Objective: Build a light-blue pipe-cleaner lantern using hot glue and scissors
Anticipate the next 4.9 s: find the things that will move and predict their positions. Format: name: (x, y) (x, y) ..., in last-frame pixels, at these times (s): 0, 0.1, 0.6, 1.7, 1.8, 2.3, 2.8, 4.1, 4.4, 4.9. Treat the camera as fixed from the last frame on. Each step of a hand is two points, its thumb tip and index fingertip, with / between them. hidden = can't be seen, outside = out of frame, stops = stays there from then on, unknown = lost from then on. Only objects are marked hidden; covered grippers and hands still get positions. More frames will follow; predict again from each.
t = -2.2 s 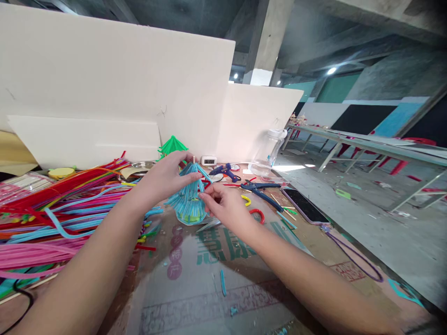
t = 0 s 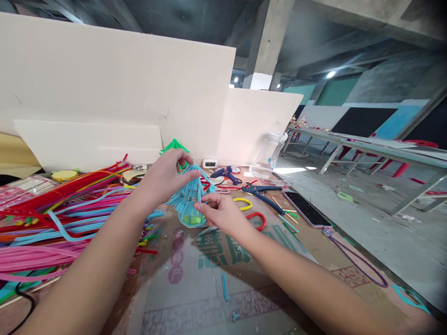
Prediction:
dark-blue hot glue gun: (226, 174) (226, 174) (226, 174) (225, 172) (224, 173) (241, 150) (243, 169) (233, 178) stops
short light-blue pipe-cleaner piece: (198, 191) (199, 191) (203, 189) (167, 177) (168, 185) (200, 233) stops
left hand: (200, 171)/(191, 164) (202, 172)/(192, 175) (208, 190)/(192, 204) (157, 181)/(157, 187) (161, 192)/(163, 199) (185, 171)/(176, 182) (198, 164)/(197, 164) (199, 164)/(201, 164) stops
right hand: (193, 205)/(197, 210) (193, 203)/(196, 210) (193, 202)/(191, 211) (225, 180)/(228, 173) (224, 178)/(227, 175) (232, 159)/(230, 162) (234, 179)/(231, 183) (223, 188)/(226, 182) stops

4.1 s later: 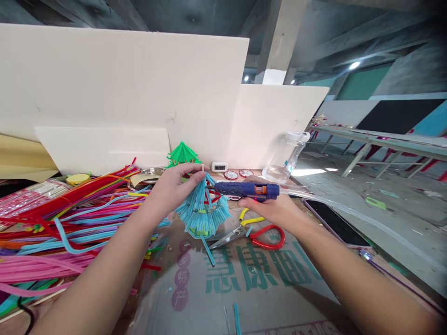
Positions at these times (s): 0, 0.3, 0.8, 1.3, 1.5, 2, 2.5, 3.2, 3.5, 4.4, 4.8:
dark-blue hot glue gun: (247, 190) (248, 189) (248, 192) (245, 196) (243, 200) (241, 204) stops
right hand: (235, 200)/(239, 192) (235, 200)/(238, 191) (235, 203)/(238, 191) (234, 208)/(239, 201) (234, 213)/(242, 207) (236, 218)/(234, 199) stops

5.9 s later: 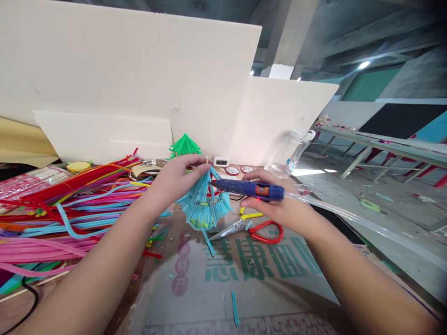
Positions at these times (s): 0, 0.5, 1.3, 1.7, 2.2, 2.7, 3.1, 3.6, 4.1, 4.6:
dark-blue hot glue gun: (250, 189) (253, 183) (248, 192) (251, 186) (263, 165) (238, 173) stops
short light-blue pipe-cleaner piece: (209, 243) (209, 243) (209, 243) (209, 243) (209, 243) (209, 243) (209, 243) (203, 241) (198, 244) (194, 258)
right hand: (238, 201)/(242, 182) (243, 193)/(244, 176) (238, 206)/(241, 191) (240, 197)/(244, 182) (255, 172)/(253, 180) (237, 174)/(239, 173) (252, 184)/(253, 185) (212, 248)/(213, 243) (207, 255)/(202, 243) (205, 254)/(204, 255)

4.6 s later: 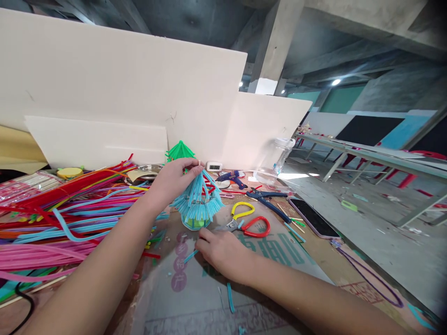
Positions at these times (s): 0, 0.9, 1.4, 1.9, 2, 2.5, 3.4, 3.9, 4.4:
short light-blue pipe-cleaner piece: (191, 256) (213, 191) stops
left hand: (204, 166)/(204, 169) (207, 168)/(205, 170) (208, 169)/(205, 170) (211, 171)/(207, 172) stops
right hand: (202, 252)/(201, 253) (216, 202)/(216, 205) (213, 206)/(216, 214) (212, 206)/(216, 213) (212, 206)/(216, 213) (212, 204)/(216, 210) (208, 203)/(208, 218) (206, 209)/(204, 220) (206, 209)/(204, 222)

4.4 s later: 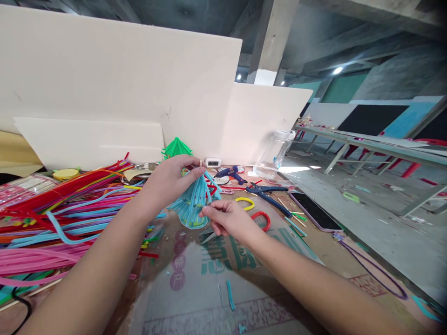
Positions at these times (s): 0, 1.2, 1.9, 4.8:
light-blue pipe-cleaner lantern: (195, 200) (196, 198) (198, 185) (198, 185)
scissors with red and yellow handles: (250, 215) (250, 215) (250, 215) (238, 218)
left hand: (206, 168)/(205, 170) (206, 167)/(206, 169) (243, 184)/(244, 181) (184, 163)/(181, 155)
right hand: (202, 207)/(201, 219) (214, 196)/(207, 188) unknown

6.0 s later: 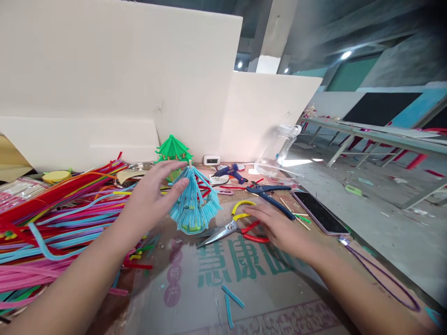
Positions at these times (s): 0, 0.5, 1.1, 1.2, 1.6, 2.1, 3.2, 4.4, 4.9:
light-blue pipe-cleaner lantern: (194, 200) (195, 201) (189, 201) (189, 201) (193, 204) (193, 204) (185, 204) (185, 205) (191, 204)
scissors with red and yellow handles: (235, 224) (248, 227) (232, 200) (231, 199) (231, 203) (232, 201) (227, 205) (228, 207) (236, 193)
left hand: (188, 179)/(187, 165) (189, 182)/(190, 162) (184, 180)/(182, 167) (184, 181)/(183, 168) (186, 185)/(189, 169) (187, 185)/(190, 171) (181, 182)/(181, 170) (182, 183)/(182, 171) (191, 188)/(186, 170)
right hand: (260, 226)/(240, 213) (263, 228)/(246, 222) (223, 212)/(226, 190) (222, 211)/(226, 191) (222, 215)/(226, 196) (225, 212)/(229, 192) (220, 216)/(223, 201) (219, 219)/(224, 201) (235, 202)/(234, 187)

